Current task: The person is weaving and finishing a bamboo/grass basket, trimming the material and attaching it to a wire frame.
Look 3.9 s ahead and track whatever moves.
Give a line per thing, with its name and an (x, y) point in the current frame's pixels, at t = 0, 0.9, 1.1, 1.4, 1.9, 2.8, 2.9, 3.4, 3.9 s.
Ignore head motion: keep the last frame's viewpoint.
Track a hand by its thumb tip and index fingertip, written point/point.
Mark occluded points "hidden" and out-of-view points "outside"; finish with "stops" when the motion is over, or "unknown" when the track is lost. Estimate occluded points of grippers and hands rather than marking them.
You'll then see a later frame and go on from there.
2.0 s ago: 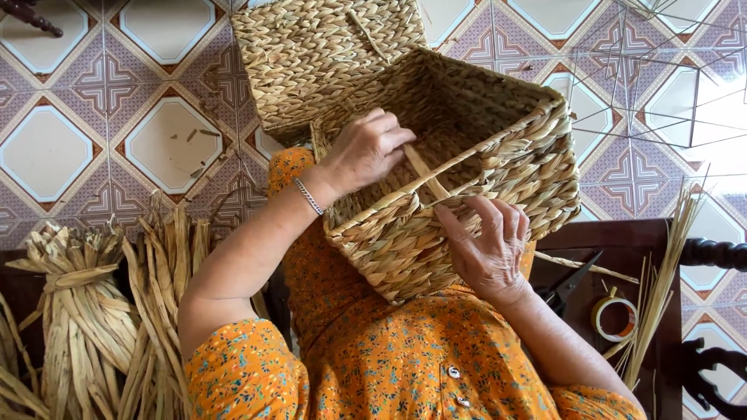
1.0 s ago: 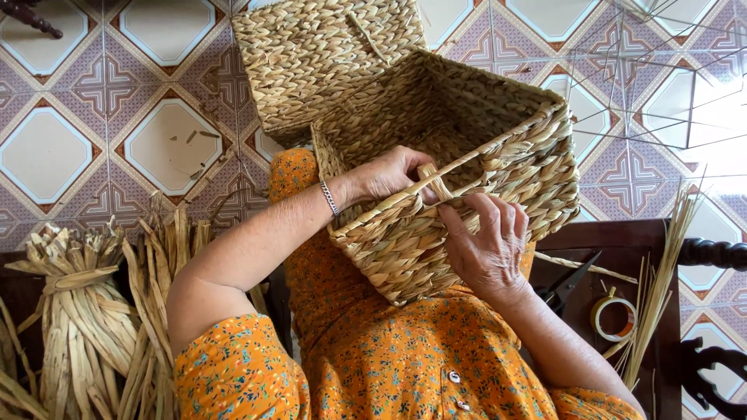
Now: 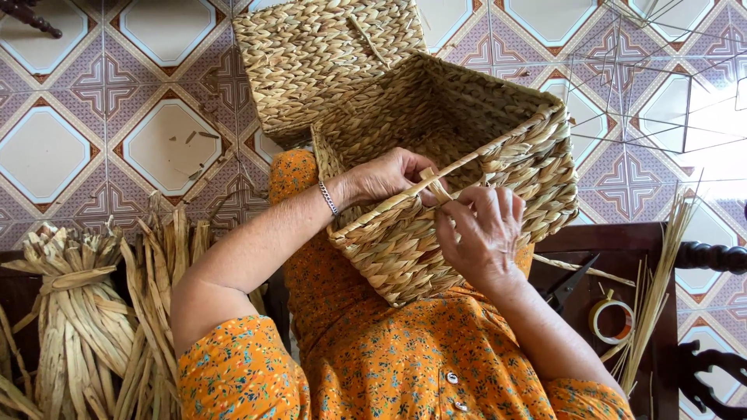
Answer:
dried grass weaving strip: (435, 186) (438, 240) (436, 241) (421, 173) (423, 184) (421, 195) (421, 196) (429, 189) (429, 193)
left hand: (434, 201)/(443, 189) (429, 221)/(436, 210) (425, 222)/(448, 176) (435, 213)/(442, 171) (401, 157)/(430, 160) (410, 193)/(417, 180) (406, 204)/(415, 187) (413, 187)/(423, 178) (418, 195)/(426, 187)
right hand: (444, 211)/(448, 204) (452, 285)/(461, 287) (444, 297)/(453, 296) (443, 271)/(443, 274) (432, 225)/(429, 196) (435, 235)/(429, 212) (432, 236)/(430, 213) stops

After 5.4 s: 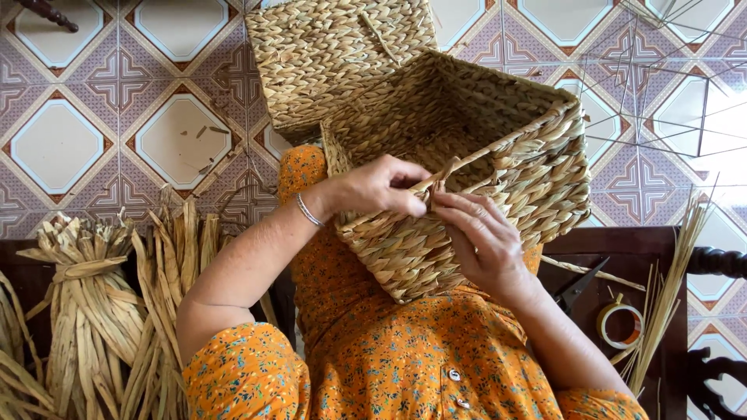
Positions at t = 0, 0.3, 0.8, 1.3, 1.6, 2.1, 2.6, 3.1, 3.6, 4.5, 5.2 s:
dried grass weaving strip: (444, 177) (437, 184) (427, 187) (429, 191) (434, 192) (436, 194) (439, 209) (425, 229) (436, 210) (454, 197) (456, 197)
left hand: (416, 204)/(434, 195) (428, 168)/(446, 165) (425, 188)/(432, 168) (416, 212)/(429, 191) (416, 189)/(428, 179) (424, 193)/(432, 186) (425, 197)/(446, 178) (427, 213)/(443, 182) (429, 207)/(446, 183) (445, 194)/(453, 192) (446, 194)/(452, 192)
right hand: (446, 224)/(440, 207) (446, 218)/(438, 191) (446, 222)/(439, 211) (449, 233)/(432, 211) (448, 235)/(434, 212) (448, 237)/(434, 213) (432, 213)/(440, 211) (418, 253)/(426, 248) (447, 238)/(452, 241) (454, 214)/(458, 199) (457, 207)/(463, 199)

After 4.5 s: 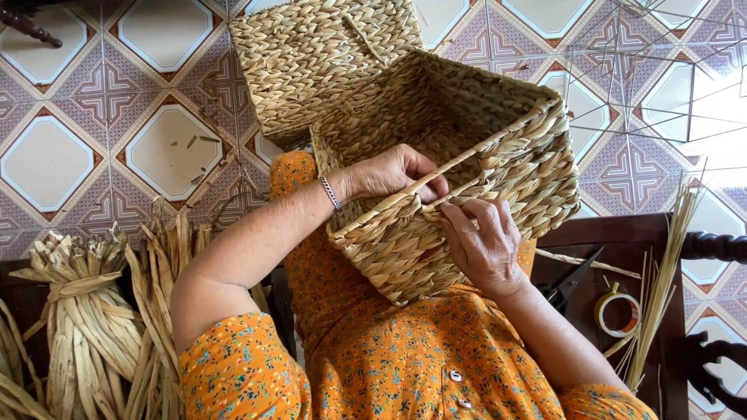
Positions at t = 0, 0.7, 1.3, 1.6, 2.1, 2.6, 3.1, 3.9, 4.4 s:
woven rectangular basket with handle slots: (447, 170) (446, 171) (447, 172) (447, 172) (444, 177) (448, 178) (449, 180) (449, 187) (452, 192)
dried grass weaving strip: (444, 201) (445, 200) (479, 230) (477, 203) (467, 192) (465, 193) (466, 194) (471, 192) hidden
left hand: (435, 198)/(442, 196) (436, 198)/(442, 196) (445, 184)/(449, 187) (443, 193)/(447, 191) (454, 191)/(458, 187) (448, 197)/(452, 195) (452, 199)/(458, 197) (447, 205)/(463, 192) (500, 144)/(486, 162)
right hand: (444, 217)/(446, 202) (446, 211)/(451, 202) (456, 215)/(461, 204) (471, 212)/(471, 195) (465, 214)/(469, 200) (465, 217)/(470, 197) (467, 218)/(472, 201) (476, 196)/(500, 196) (549, 196)/(586, 177)

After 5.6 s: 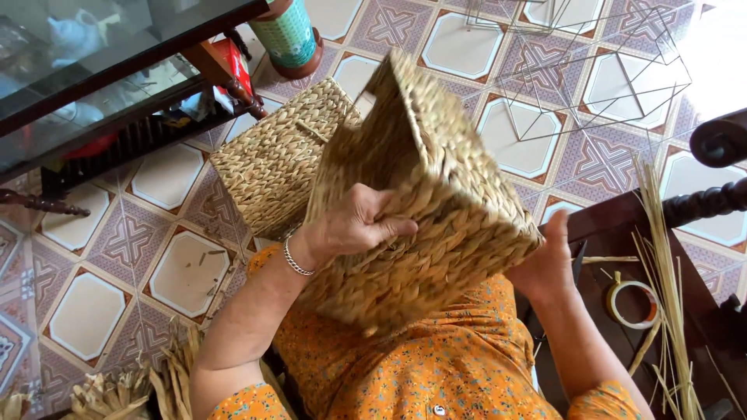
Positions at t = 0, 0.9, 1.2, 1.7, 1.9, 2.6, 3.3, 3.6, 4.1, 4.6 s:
woven rectangular basket with handle slots: (414, 192) (358, 126) (337, 132) (349, 167) (346, 162) (356, 165) (319, 152) (325, 150) (330, 162) (346, 145)
left hand: (413, 227)/(424, 195) (378, 251)/(357, 265) (403, 234)/(373, 242) (423, 298)/(401, 293) (421, 303)/(393, 296) (278, 189)/(271, 202) (232, 193)/(218, 184) (251, 201)/(247, 198) (257, 195)/(240, 177) (247, 197)/(251, 193)
right hand: (569, 207)/(490, 200) (471, 250)/(450, 214) (442, 244)/(420, 217) (452, 210)/(443, 203) (410, 216)/(415, 186) (411, 189)/(417, 150) (413, 154)/(409, 113) (412, 163)/(406, 124) (413, 164)/(413, 142) (418, 173)/(418, 157)

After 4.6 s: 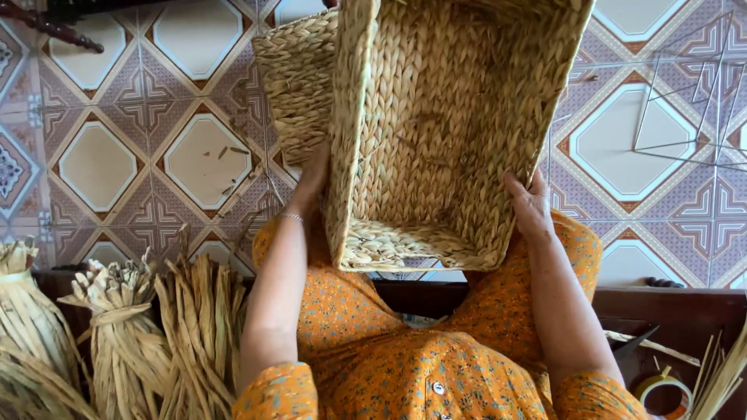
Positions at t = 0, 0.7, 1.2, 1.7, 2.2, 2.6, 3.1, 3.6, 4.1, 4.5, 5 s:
woven rectangular basket with handle slots: (441, 123) (410, 121) (421, 126) (463, 130) (466, 146) (508, 128) (528, 128) (469, 130) (479, 121) (481, 127) (502, 121)
left hand: (324, 144)/(324, 139) (319, 142)/(300, 127) (385, 175)/(366, 124) (355, 180)/(350, 152) (363, 182)/(372, 191) (403, 162)/(401, 154) (437, 149)/(419, 152) (383, 158)/(365, 167) (396, 181)/(365, 130) (464, 177)/(423, 109) (498, 151)/(479, 91)
right hand: (506, 176)/(510, 159) (500, 145)/(505, 124) (494, 170)/(466, 172) (525, 194)/(493, 179) (565, 202)/(569, 184) (606, 203)/(607, 188) (617, 236)/(609, 222) (579, 209)/(562, 197) (566, 204)/(545, 195) (561, 194)/(532, 178) (578, 209)/(559, 190)

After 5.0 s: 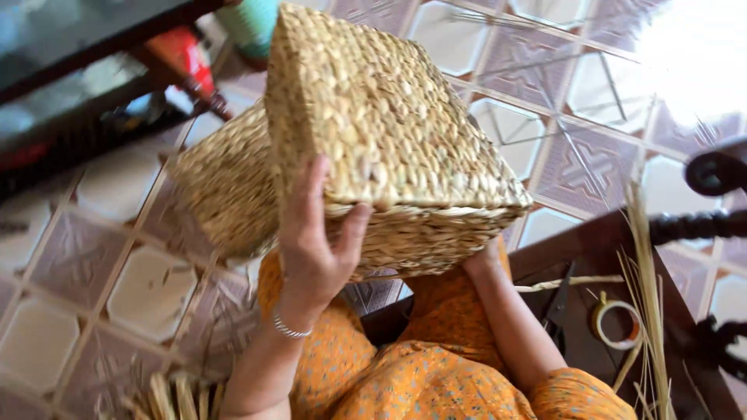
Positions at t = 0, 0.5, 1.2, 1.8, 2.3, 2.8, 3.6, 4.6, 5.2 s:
woven rectangular basket with handle slots: (391, 146) (414, 98) (390, 32) (376, 22) (402, 37) stops
rectangular wire basket frame: (560, 111) (560, 111) (560, 111) (560, 102) (668, 93) (479, 99) (213, 195) (217, 166) (240, 187)
left hand: (366, 204)/(321, 157) (360, 61)/(338, 22) (393, 97)/(372, 33) (381, 23)/(369, 0) (389, 87)/(394, 20) (313, 128)/(316, 117) (188, 318)/(221, 286) (214, 269)/(238, 266) (223, 291)/(251, 286)
right hand: (486, 203)/(464, 191) (491, 160)/(479, 147) (501, 29)/(498, 18) (508, 127)/(513, 142) outside/(730, 111) unknown

